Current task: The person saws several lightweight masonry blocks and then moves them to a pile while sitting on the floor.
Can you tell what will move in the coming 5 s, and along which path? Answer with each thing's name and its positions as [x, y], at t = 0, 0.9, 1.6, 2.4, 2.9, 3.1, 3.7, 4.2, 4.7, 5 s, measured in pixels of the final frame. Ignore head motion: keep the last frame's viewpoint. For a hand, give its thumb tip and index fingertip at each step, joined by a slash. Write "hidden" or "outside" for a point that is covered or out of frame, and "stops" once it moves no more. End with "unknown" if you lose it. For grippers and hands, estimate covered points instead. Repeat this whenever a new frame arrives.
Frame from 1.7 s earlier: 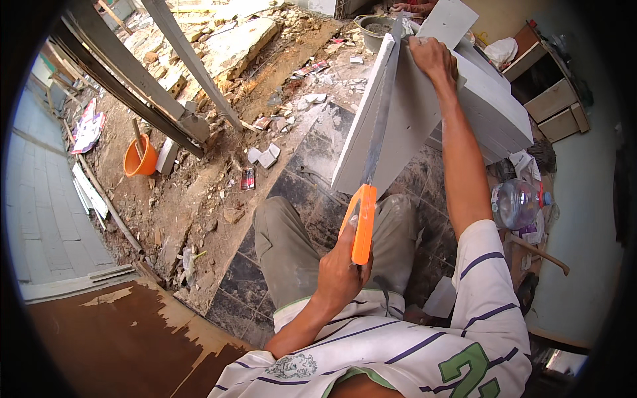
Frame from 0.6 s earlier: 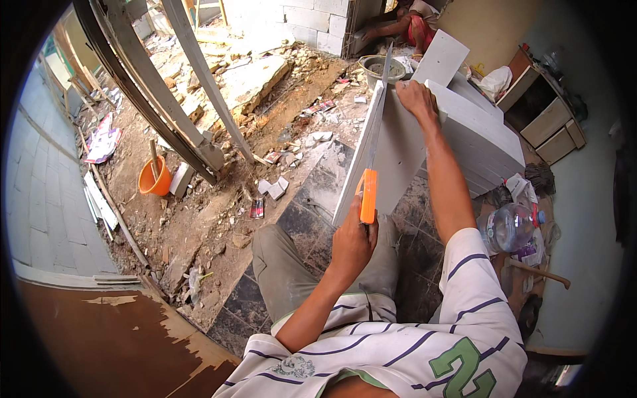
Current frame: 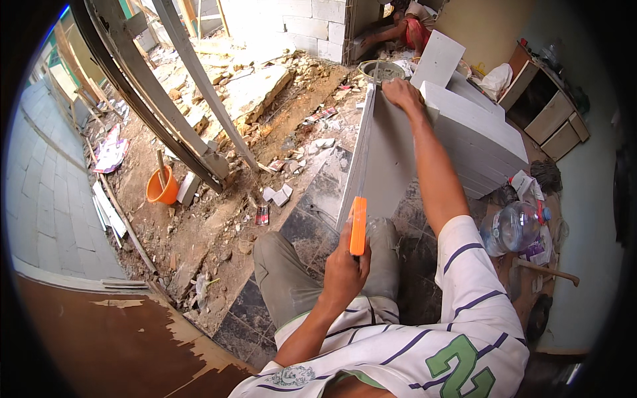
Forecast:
hand saw with orange handle: [362, 174] [365, 171] [365, 180] [367, 157] [365, 189] [365, 160] [365, 154] [362, 192] [359, 203] [361, 187]
left hand: [364, 235]/[351, 215] [368, 233]/[352, 212] [368, 237]/[354, 217] [369, 216]/[354, 198] [371, 245]/[355, 222] [371, 225]/[356, 204] [373, 212]/[360, 196] [368, 245]/[354, 225] [366, 256]/[349, 232] [372, 244]/[356, 223]
right hand: [386, 83]/[393, 85] [382, 81]/[392, 84] [386, 80]/[398, 84] [386, 80]/[399, 83] [392, 82]/[405, 84] stops

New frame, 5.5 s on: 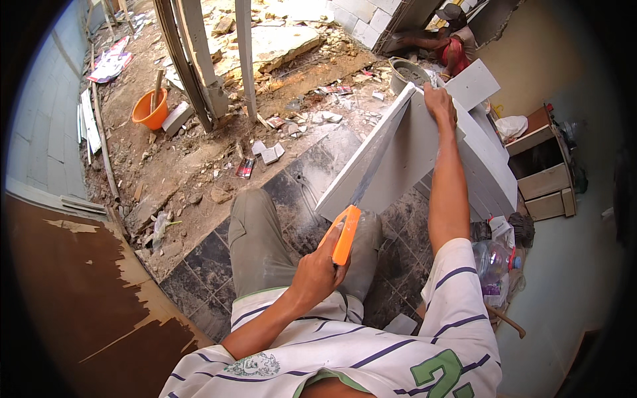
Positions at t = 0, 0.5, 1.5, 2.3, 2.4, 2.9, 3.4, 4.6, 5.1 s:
hand saw with orange handle: [366, 181] [375, 169] [391, 125] [386, 133] [383, 148] [371, 172] [361, 190] [368, 175] [360, 185]
left hand: [358, 237]/[347, 211] [362, 227]/[354, 202] [385, 173]/[373, 156] [382, 180]/[372, 161] [377, 204]/[367, 181] [359, 243]/[349, 213] [352, 254]/[341, 225] [348, 232]/[343, 209] [338, 248]/[334, 225]

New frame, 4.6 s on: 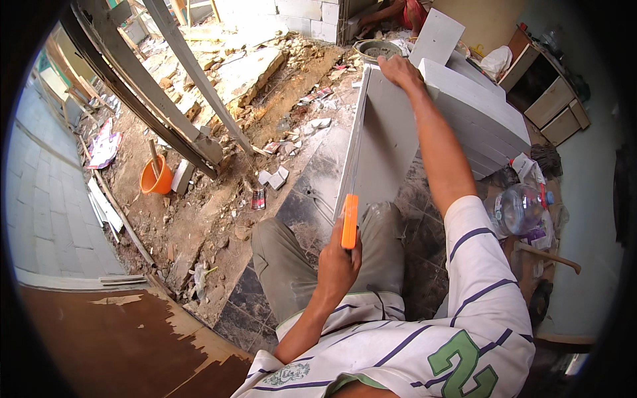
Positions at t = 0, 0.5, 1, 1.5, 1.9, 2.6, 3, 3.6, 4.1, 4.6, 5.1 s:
hand saw with orange handle: [355, 171] [351, 184] [343, 201] [341, 206] [354, 183] [349, 138] [351, 190] [351, 132] [348, 154] [354, 138] [353, 155]
left hand: [356, 233]/[344, 212] [350, 251]/[340, 231] [343, 269]/[330, 248] [342, 262]/[330, 243] [363, 244]/[346, 225] [362, 186]/[346, 169] [363, 250]/[344, 225] [363, 175]/[348, 164] [359, 210]/[343, 188] [365, 174]/[352, 164] [360, 202]/[347, 188]
right hand: [380, 57]/[393, 62] [377, 57]/[390, 64] [372, 56]/[386, 61] [374, 58]/[389, 62] [385, 53]/[400, 58] [379, 50]/[397, 55] [386, 53]/[404, 57] [377, 53]/[393, 59] [383, 56]/[399, 63] [382, 57]/[398, 63] [363, 62]/[384, 72]

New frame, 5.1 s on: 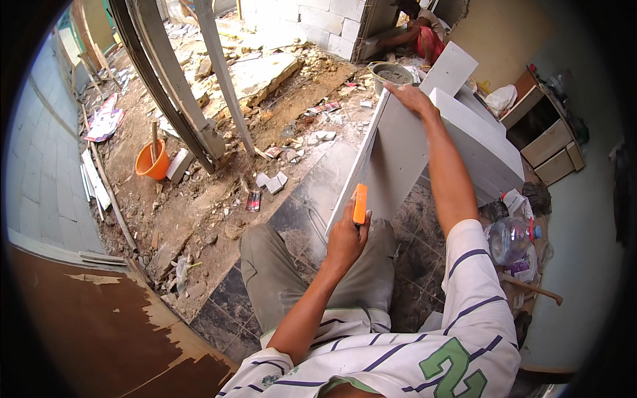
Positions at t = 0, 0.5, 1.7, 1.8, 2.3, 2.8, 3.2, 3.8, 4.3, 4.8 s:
hand saw with orange handle: [365, 169] [339, 198] [354, 193] [364, 154] [359, 158] [362, 153] [358, 166] [363, 188] [348, 210] [359, 194]
white lightweight masonry block: [389, 159] [375, 161] [386, 169] [389, 163] [383, 165] [387, 161] [386, 164] [391, 172] [386, 170] [392, 170]
left hand: [366, 214]/[355, 200] [342, 247]/[330, 234] [349, 250]/[340, 232] [364, 198]/[355, 186] [360, 203]/[350, 189] [361, 198]/[354, 185] [355, 218]/[346, 205] [354, 248]/[345, 233] [345, 266]/[334, 248] [357, 254]/[345, 234]
right hand: [386, 83]/[401, 96] [358, 86]/[375, 96] [380, 86]/[404, 100] [380, 85]/[404, 100] [372, 87]/[395, 100] [377, 87]/[401, 96] [378, 89]/[401, 98] [391, 92]/[413, 102] [385, 88]/[407, 97] [390, 87]/[412, 98]

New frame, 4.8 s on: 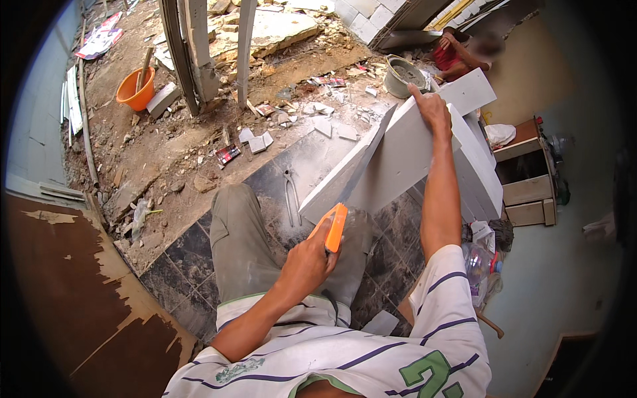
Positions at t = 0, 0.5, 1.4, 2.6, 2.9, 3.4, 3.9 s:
hand saw with orange handle: [353, 182] [359, 157] [356, 154] [346, 171] [337, 198] [340, 193] [348, 171]
white lightweight masonry block: [383, 164] [380, 159] [379, 159] [372, 156] [374, 163] [378, 161] [376, 158]
left hand: [337, 243]/[328, 219] [344, 211]/[336, 190] [346, 210]/[338, 189] [329, 224]/[319, 209] [325, 253]/[315, 232] [327, 253]/[319, 228] [338, 218]/[328, 197]
right hand: [411, 86]/[424, 103] [404, 80]/[421, 97] [403, 81]/[417, 94] [395, 81]/[409, 94] [403, 83]/[417, 98] [404, 82]/[418, 99] [401, 79]/[417, 93]

